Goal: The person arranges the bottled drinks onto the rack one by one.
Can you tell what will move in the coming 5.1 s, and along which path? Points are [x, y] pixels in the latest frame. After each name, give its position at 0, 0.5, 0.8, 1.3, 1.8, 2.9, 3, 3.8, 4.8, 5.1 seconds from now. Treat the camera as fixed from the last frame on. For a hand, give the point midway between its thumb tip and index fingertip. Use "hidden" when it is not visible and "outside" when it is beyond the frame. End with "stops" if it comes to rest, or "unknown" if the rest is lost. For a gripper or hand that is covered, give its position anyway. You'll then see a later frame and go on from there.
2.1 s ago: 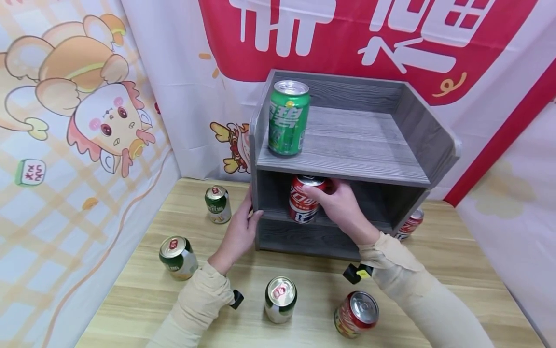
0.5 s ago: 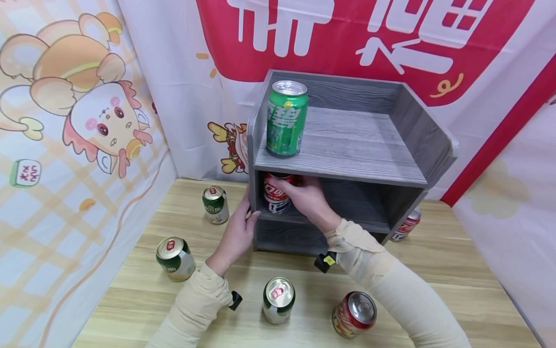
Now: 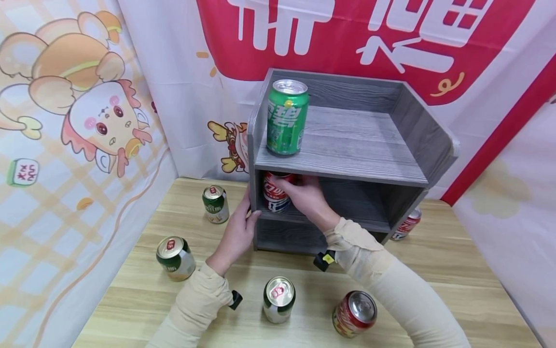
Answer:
right hand: [273, 169] [274, 168] [274, 170] [275, 170] [274, 169] [297, 182] [300, 184] [327, 211] [405, 231] [430, 223]

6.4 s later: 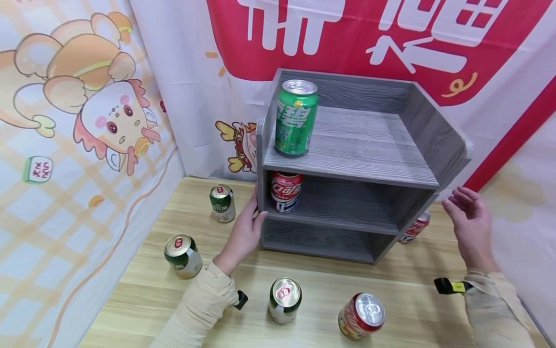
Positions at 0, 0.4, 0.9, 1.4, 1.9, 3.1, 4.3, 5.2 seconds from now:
red Coca-Cola can: [416, 227] [416, 227] [416, 227] [416, 226] [416, 227] [415, 230] [426, 230] [442, 236]
right hand: [444, 195] [437, 197] [421, 206] [410, 213] [407, 215] [409, 216] [423, 218] [438, 223]

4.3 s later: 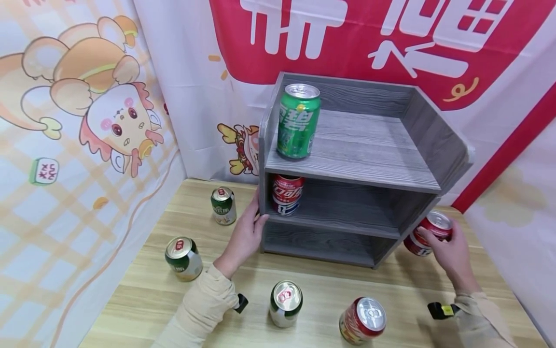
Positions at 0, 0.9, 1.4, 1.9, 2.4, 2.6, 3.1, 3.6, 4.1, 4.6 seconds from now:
red Coca-Cola can: [427, 234] [444, 240] [451, 248] [456, 255] [454, 262] [449, 264] [435, 262] [417, 255] [405, 246] [390, 233]
right hand: [425, 221] [439, 227] [446, 234] [453, 241] [450, 247] [445, 248] [430, 247] [410, 240] [396, 230] [382, 217]

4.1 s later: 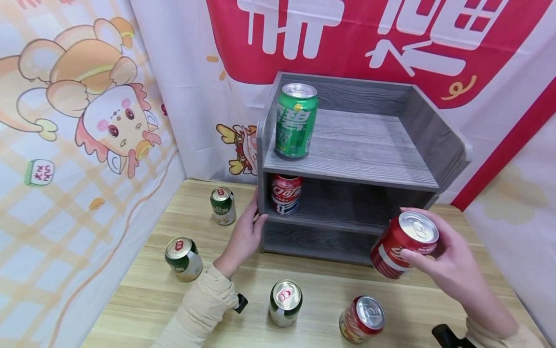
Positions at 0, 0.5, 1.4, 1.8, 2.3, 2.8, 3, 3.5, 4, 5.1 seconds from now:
red Coca-Cola can: [403, 245] [388, 232] [363, 216] [353, 210] [345, 204] [339, 202] stops
right hand: [395, 229] [380, 216] [356, 207] [346, 198] [339, 184] [335, 182] stops

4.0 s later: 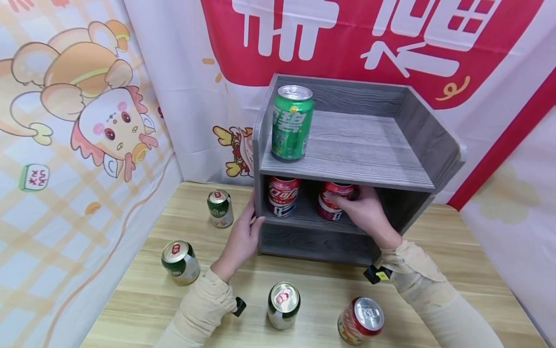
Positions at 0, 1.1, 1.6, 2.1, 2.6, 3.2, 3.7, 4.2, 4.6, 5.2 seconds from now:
right hand: [330, 181] [330, 182] [332, 184] [347, 197] [360, 213] [363, 257] [363, 287] [355, 303] [350, 308] [349, 313]

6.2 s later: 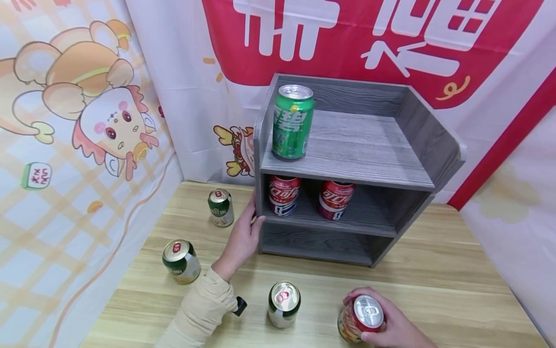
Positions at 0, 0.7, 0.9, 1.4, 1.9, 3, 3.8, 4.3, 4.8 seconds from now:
red and yellow can: [361, 318] [361, 316] [362, 314] [367, 305] [373, 292] [384, 263] [389, 229] [387, 220] [385, 217]
right hand: [349, 312] [350, 309] [352, 306] [356, 297] [362, 280] [372, 248] [381, 211] [380, 205] [386, 199]

